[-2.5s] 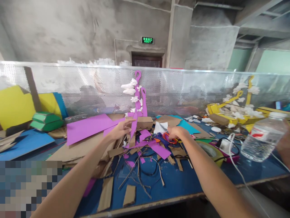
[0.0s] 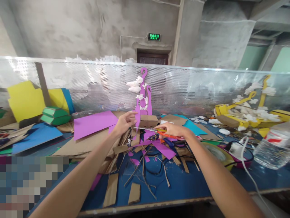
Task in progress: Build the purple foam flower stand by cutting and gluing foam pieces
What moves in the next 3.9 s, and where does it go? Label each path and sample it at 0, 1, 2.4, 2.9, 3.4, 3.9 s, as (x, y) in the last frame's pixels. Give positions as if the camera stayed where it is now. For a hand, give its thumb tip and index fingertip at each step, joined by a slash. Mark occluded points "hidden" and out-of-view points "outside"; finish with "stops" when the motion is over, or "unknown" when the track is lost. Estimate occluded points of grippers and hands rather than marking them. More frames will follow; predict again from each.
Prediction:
orange and yellow handled scissors: (158, 131) (157, 133) (158, 133) (157, 133) (158, 130) (160, 119)
right hand: (159, 138)/(153, 129) (159, 141)/(152, 132) (158, 138)/(153, 133) (158, 138)/(153, 132) (161, 136)/(157, 132) (159, 121)/(156, 120)

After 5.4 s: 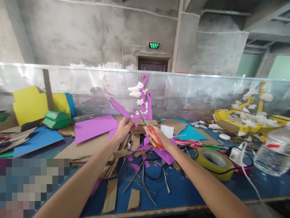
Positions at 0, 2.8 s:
orange and yellow handled scissors: (149, 128) (146, 134)
narrow purple foam strip: (122, 111) (128, 112)
right hand: (145, 128)/(145, 131) (141, 134)/(141, 137)

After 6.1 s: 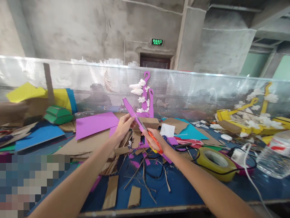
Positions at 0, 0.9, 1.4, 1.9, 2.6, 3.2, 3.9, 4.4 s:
orange and yellow handled scissors: hidden hidden (149, 133) (149, 134) (149, 133) (150, 134) (152, 126) (151, 126)
narrow purple foam strip: (133, 114) (136, 117) (136, 119) (137, 121) (140, 126) (142, 129) (140, 126) (141, 126)
left hand: (135, 118)/(135, 121) (137, 118)/(135, 122) (138, 119)/(136, 123) (136, 117)/(135, 120) (139, 120)/(138, 124) (141, 122)/(140, 126) (140, 119)/(136, 125) (143, 123)/(141, 125)

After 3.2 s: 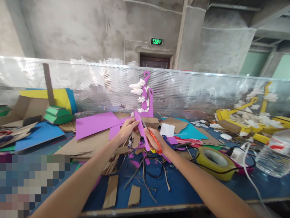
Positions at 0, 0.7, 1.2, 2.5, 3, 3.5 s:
orange and yellow handled scissors: (150, 133) (151, 125) (150, 125) (146, 132) stops
narrow purple foam strip: (141, 129) (140, 126) (141, 126) (132, 114) stops
left hand: (140, 121)/(140, 126) (139, 118)/(135, 125) (143, 122)/(141, 125) (134, 115)/(130, 118) stops
right hand: (143, 129)/(147, 137) (144, 129)/(145, 127) (144, 130)/(146, 127) (142, 130)/(143, 140) stops

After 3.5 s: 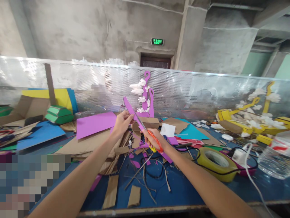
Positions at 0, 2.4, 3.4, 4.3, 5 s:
narrow purple foam strip: (133, 113) (136, 119) (137, 121) (138, 123) (140, 126)
left hand: (135, 115)/(131, 117) (135, 115)/(133, 121) (137, 117)/(135, 120) (135, 115)/(134, 120) (138, 117)/(137, 122)

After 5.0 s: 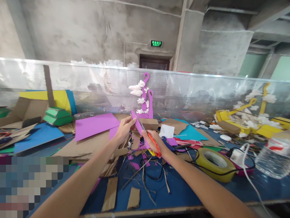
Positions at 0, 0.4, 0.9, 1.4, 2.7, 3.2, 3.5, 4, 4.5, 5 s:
orange and yellow handled scissors: (149, 137) (149, 138) (150, 129) (150, 127) (161, 122) (170, 118) (156, 125) (146, 132) stops
narrow purple foam strip: (140, 128) (141, 130) (141, 131) (139, 127) (143, 123) (139, 116) (135, 109) (128, 107) (124, 105) (123, 104)
left hand: (138, 119)/(137, 124) (140, 120)/(139, 125) (140, 121)/(139, 126) (138, 119)/(135, 125) (135, 121)/(134, 116) (138, 127)/(135, 126) (136, 120)/(133, 120) (137, 119)/(133, 120) (133, 116)/(129, 118) (133, 116)/(130, 117)
right hand: (141, 132)/(142, 139) (142, 131)/(145, 140) (143, 130)/(145, 133) (144, 134)/(144, 129) (157, 128)/(156, 123) (164, 115)/(165, 118) (153, 123)/(151, 126) (142, 135)/(140, 136) (141, 134)/(138, 131) (141, 133)/(137, 131)

